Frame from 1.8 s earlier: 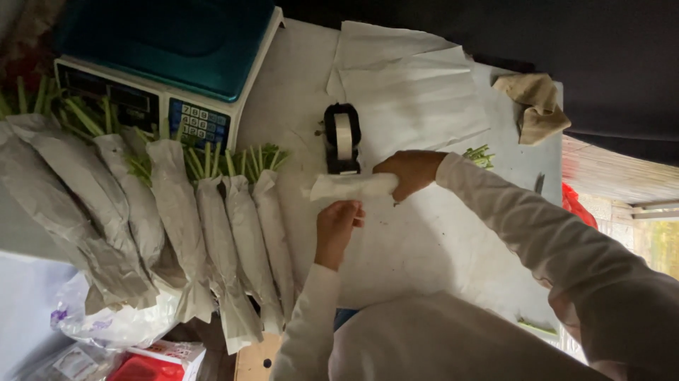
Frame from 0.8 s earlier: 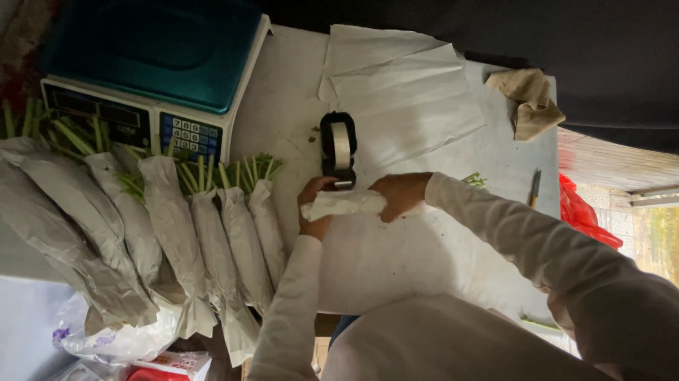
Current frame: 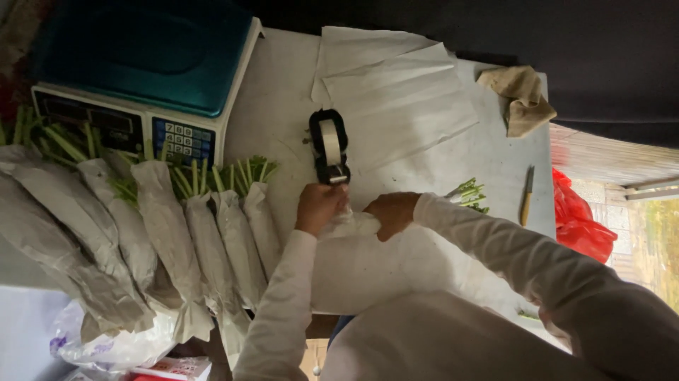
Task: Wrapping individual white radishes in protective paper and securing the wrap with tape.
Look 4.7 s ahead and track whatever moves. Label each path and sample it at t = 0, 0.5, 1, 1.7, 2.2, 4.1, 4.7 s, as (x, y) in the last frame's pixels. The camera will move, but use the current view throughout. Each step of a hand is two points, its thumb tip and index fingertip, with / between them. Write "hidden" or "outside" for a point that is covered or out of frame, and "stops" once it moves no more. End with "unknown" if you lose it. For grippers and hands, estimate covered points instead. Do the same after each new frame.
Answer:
paper-wrapped white radish: (376, 222) (389, 233) (414, 220) (402, 233) (435, 241) (303, 227) (303, 227)
left hand: (345, 189)/(346, 202) (359, 210)/(355, 223) (370, 226)/(392, 250) (370, 247)/(380, 265) (346, 241)/(375, 256) (423, 162)/(421, 146) (426, 148)/(418, 146)
right hand: (382, 240)/(381, 234) (395, 249)/(372, 231) (410, 241)/(399, 227) (392, 252)/(381, 233) (397, 258)/(384, 232) outside (500, 263)/(499, 259)

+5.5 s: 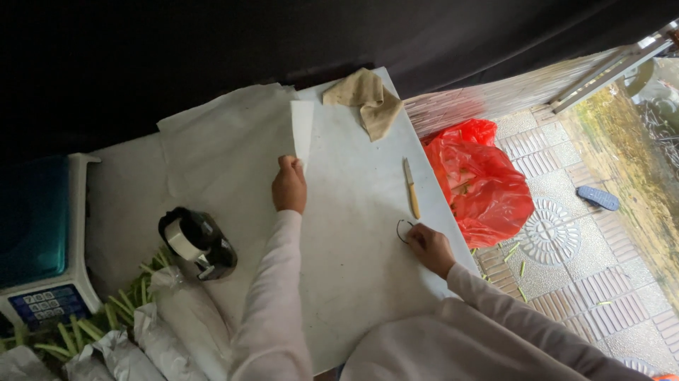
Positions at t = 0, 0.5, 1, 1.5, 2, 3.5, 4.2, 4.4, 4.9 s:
white radish with green stalks: hidden hidden hidden hidden hidden (522, 169) (550, 193) (550, 201) (554, 176)
white wrapping paper sheet: (260, 159) (334, 228) (373, 250) (380, 248) (381, 248) (372, 256) stops
small knife with wooden handle: (412, 188) (403, 166) (407, 160) stops
left hand: (298, 163)/(294, 163) (373, 253)/(369, 252) (379, 274)/(374, 279) (374, 272)/(370, 287) (375, 269)/(372, 281) (477, 208)/(481, 172) (520, 208)/(516, 214) (489, 213)/(512, 239) (468, 274)/(467, 303)
right hand: (410, 239)/(410, 235) (404, 199)/(407, 189) (446, 206)/(445, 203) (455, 235)/(454, 232) (469, 227)/(462, 235) (538, 156)/(544, 144) (571, 174)/(570, 140) (566, 193)/(560, 153) (560, 176)/(535, 158)

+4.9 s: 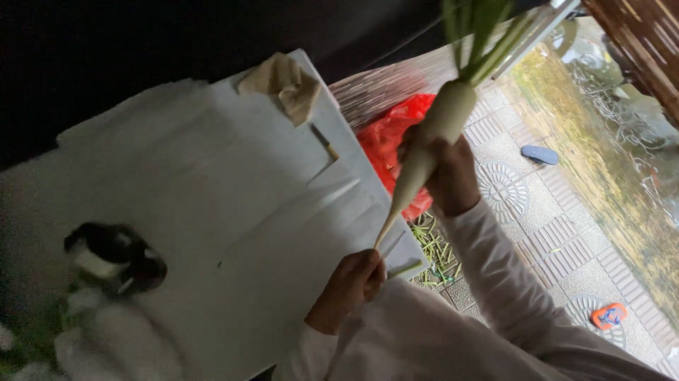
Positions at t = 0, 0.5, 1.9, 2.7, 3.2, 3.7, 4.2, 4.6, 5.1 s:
white radish with green stalks: (433, 143) (341, 175) (313, 247) (370, 228) (377, 246) (328, 268) (306, 281) (303, 269) (305, 265)
white wrapping paper sheet: (302, 249) (302, 249) (302, 249) (302, 249) (312, 254) (319, 230) (310, 240) stops
left hand: (376, 250)/(379, 278) (301, 306)/(263, 297) (267, 269)/(266, 266) (334, 242)/(328, 237) (342, 298)/(332, 276) (306, 317)/(306, 317) (287, 309)/(291, 305) (276, 290)/(276, 286) (315, 279)/(308, 265)
right hand: (431, 142)/(416, 128) (328, 192)/(332, 159) (323, 259)/(311, 239) (378, 231)/(357, 217) (380, 251)/(366, 230) (335, 283)/(315, 257) (315, 285)/(300, 268) (321, 268)/(311, 256) (316, 252)/(310, 245)

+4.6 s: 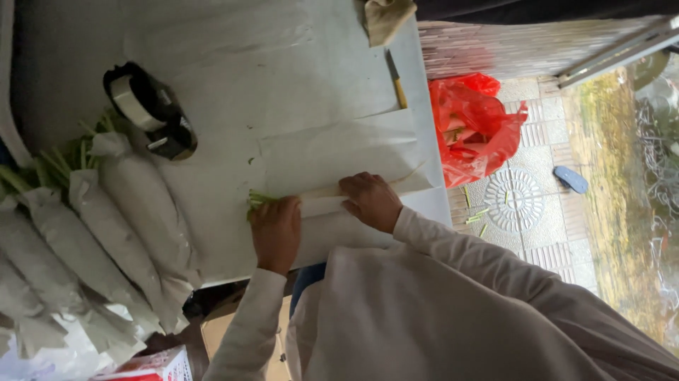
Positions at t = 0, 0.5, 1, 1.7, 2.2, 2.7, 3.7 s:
white radish with green stalks: (327, 197) (330, 193) (332, 186) (333, 169) (337, 163) (332, 146) (296, 127)
white wrapping paper sheet: (339, 169) (341, 168) (345, 163) (338, 157) (342, 145) (337, 134) (305, 117)
left hand: (295, 207)/(296, 203) (335, 210)/(334, 194) (330, 202)/(329, 181) (331, 169)/(329, 159) (330, 178)/(332, 154) (327, 153)/(320, 156) (329, 120)/(301, 111)
right hand: (345, 202)/(337, 187) (344, 185)/(340, 176) (347, 207)/(334, 176) (348, 182)/(342, 157) (346, 173)/(339, 148) (341, 160)/(338, 133) unknown

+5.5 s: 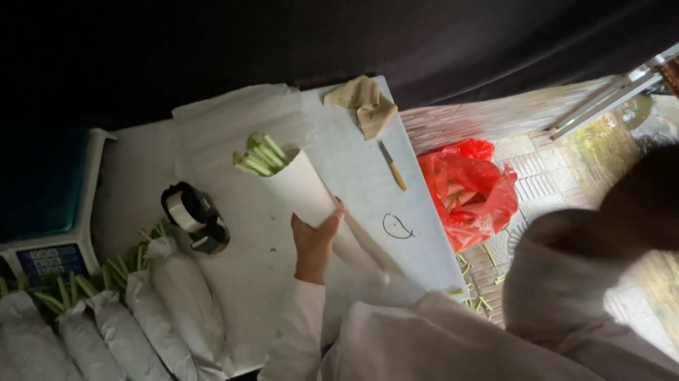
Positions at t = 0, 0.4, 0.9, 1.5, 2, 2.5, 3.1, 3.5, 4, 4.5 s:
white radish with green stalks: (315, 206) (371, 217) (382, 167) (389, 208) (417, 170) (397, 170) (361, 175) (308, 189) (241, 175) (212, 216)
white wrapping paper sheet: (317, 210) (371, 219) (378, 170) (387, 212) (410, 180) (393, 174) (360, 180) (309, 194) (246, 182) (220, 221)
left hand: (343, 211)/(335, 204) (368, 255)/(372, 209) (377, 203)/(374, 177) (399, 246)/(395, 214) (349, 268)/(342, 291) (404, 220)/(385, 186) (369, 227)/(359, 208) (334, 245)/(329, 241) (234, 271)/(228, 266) (237, 240)/(233, 235)
right hand: (678, 119)/(672, 159) (361, 185)/(343, 168) (388, 132)/(388, 127) (392, 173)/(397, 168) (455, 100)/(470, 114) (411, 118)/(416, 130) (364, 175)/(362, 116) (284, 228)/(286, 218) (237, 207)/(239, 199) (217, 243)/(215, 239)

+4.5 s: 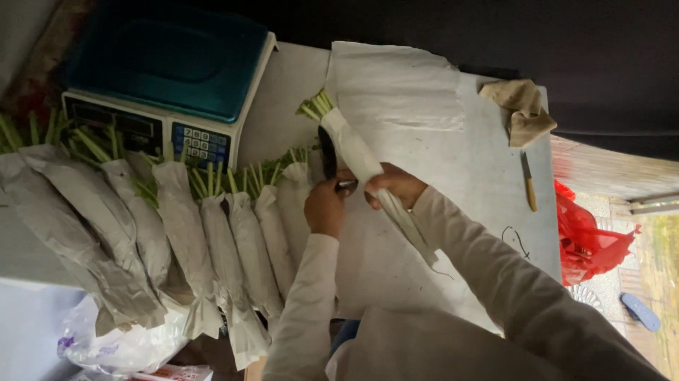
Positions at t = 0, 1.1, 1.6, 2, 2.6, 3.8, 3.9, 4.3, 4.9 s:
white radish with green stalks: (363, 162) (387, 209) (443, 207) (395, 216) (379, 206) (378, 208) (377, 207) (386, 221) (385, 241)
white wrapping paper sheet: (368, 169) (391, 215) (445, 207) (397, 216) (382, 206) (381, 208) (380, 207) (389, 221) (388, 241)
left hand: (347, 192)/(343, 185) (371, 225)/(375, 228) (358, 216)/(368, 215) (361, 225)/(370, 222) (361, 229)/(367, 227) (366, 220)/(357, 236) (361, 211)/(353, 224) (347, 189)/(343, 185) (357, 194)/(350, 203)
right hand: (361, 190)/(352, 185) (381, 239)/(368, 225) (452, 228)/(450, 197) (405, 227)/(389, 196) (395, 219)/(382, 192) (395, 224)/(381, 197) (395, 224)/(381, 199) (405, 234)/(388, 212) (411, 251)/(381, 224)

